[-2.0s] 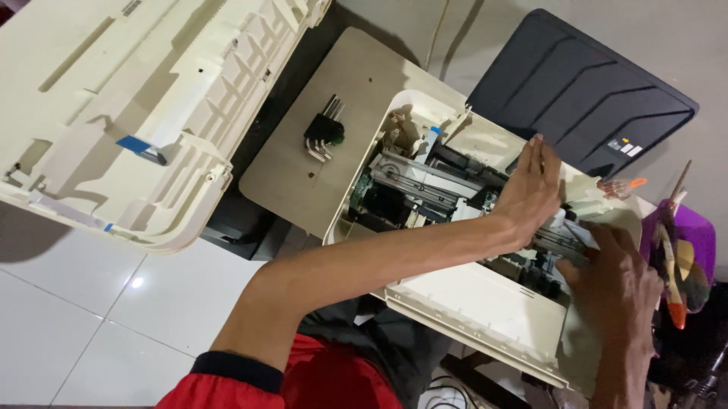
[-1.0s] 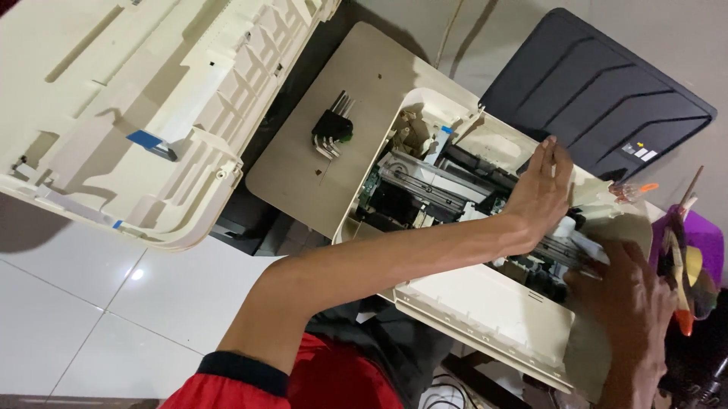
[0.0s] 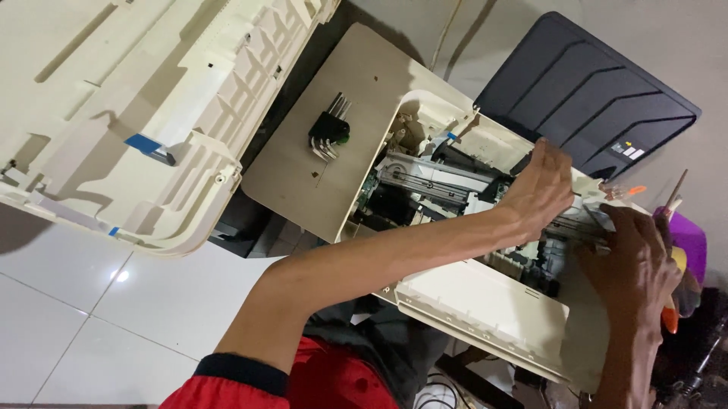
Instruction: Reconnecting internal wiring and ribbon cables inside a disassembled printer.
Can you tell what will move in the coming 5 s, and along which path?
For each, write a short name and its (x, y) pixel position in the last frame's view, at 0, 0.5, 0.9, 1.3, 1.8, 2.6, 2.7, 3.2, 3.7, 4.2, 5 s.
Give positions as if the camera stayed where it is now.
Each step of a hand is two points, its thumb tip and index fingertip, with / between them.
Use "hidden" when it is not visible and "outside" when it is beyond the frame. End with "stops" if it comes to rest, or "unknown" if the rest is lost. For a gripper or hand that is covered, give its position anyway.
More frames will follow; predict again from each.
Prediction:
metal printer carriage rail assembly: (496, 199) (500, 196) (505, 200) (505, 199) (503, 197) (485, 208) stops
left hand: (539, 226)/(556, 175) (534, 218)/(552, 168) (543, 229)/(559, 167) (544, 231)/(556, 166) (541, 230)/(560, 168) (534, 199)/(557, 163) (530, 213)/(563, 174) (532, 219)/(534, 212) (532, 227)/(532, 236) (538, 210)/(539, 217) (539, 225)/(542, 221)
right hand: (588, 248)/(605, 209) (598, 234)/(664, 203) (598, 251)/(661, 206) (622, 241)/(668, 210) (634, 227)/(634, 235) (600, 227)/(611, 270) (599, 231)/(608, 264) (598, 232)/(609, 268) (586, 242)/(606, 231) (560, 256)/(592, 228) (578, 270)/(587, 237)

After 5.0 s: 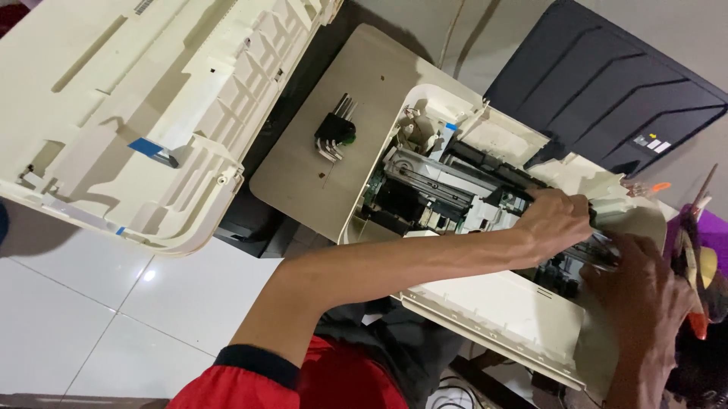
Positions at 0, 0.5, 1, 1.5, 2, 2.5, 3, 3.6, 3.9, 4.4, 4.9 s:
left hand: (555, 223)/(558, 219) (550, 228)/(555, 222) (544, 236)/(552, 229) (536, 241)/(547, 234) (537, 239)/(549, 228) (543, 217)/(561, 205) (540, 229)/(553, 212) (540, 225)/(549, 214) (600, 218)/(589, 187) (480, 92)/(486, 85) (437, 66)/(452, 47)
right hand: (597, 270)/(606, 236) (589, 276)/(593, 242) (586, 276)/(586, 259) (578, 283)/(588, 261) (583, 279)/(597, 261) (574, 269)/(602, 239) (571, 270)/(593, 246) (566, 271)/(584, 244) (565, 269)/(592, 240) (584, 254)/(596, 242) (523, 212)/(510, 184)

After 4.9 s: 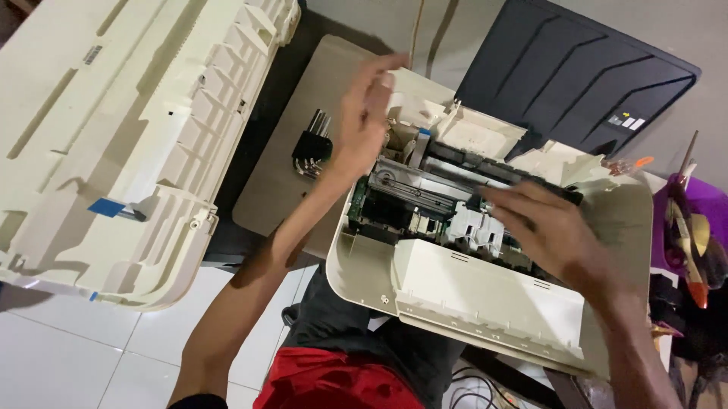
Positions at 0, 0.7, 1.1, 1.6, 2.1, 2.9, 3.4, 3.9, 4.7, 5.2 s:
left hand: (393, 82)/(406, 61) (405, 81)/(419, 73) (446, 58)/(457, 51) (455, 87)/(456, 81) (458, 108)/(446, 88) (458, 96)/(451, 67) (279, 133)/(309, 121) (334, 158)/(309, 126) (323, 153)/(316, 131) (328, 146)/(318, 155)
right hand: (500, 214)/(484, 187) (418, 172)/(409, 166) (416, 167)/(409, 163) (413, 169)/(402, 163) (409, 168)/(403, 163) (410, 163)/(408, 177) (465, 185)/(464, 175) (496, 194)/(495, 184) (483, 208)/(486, 209) (481, 204)/(486, 206)

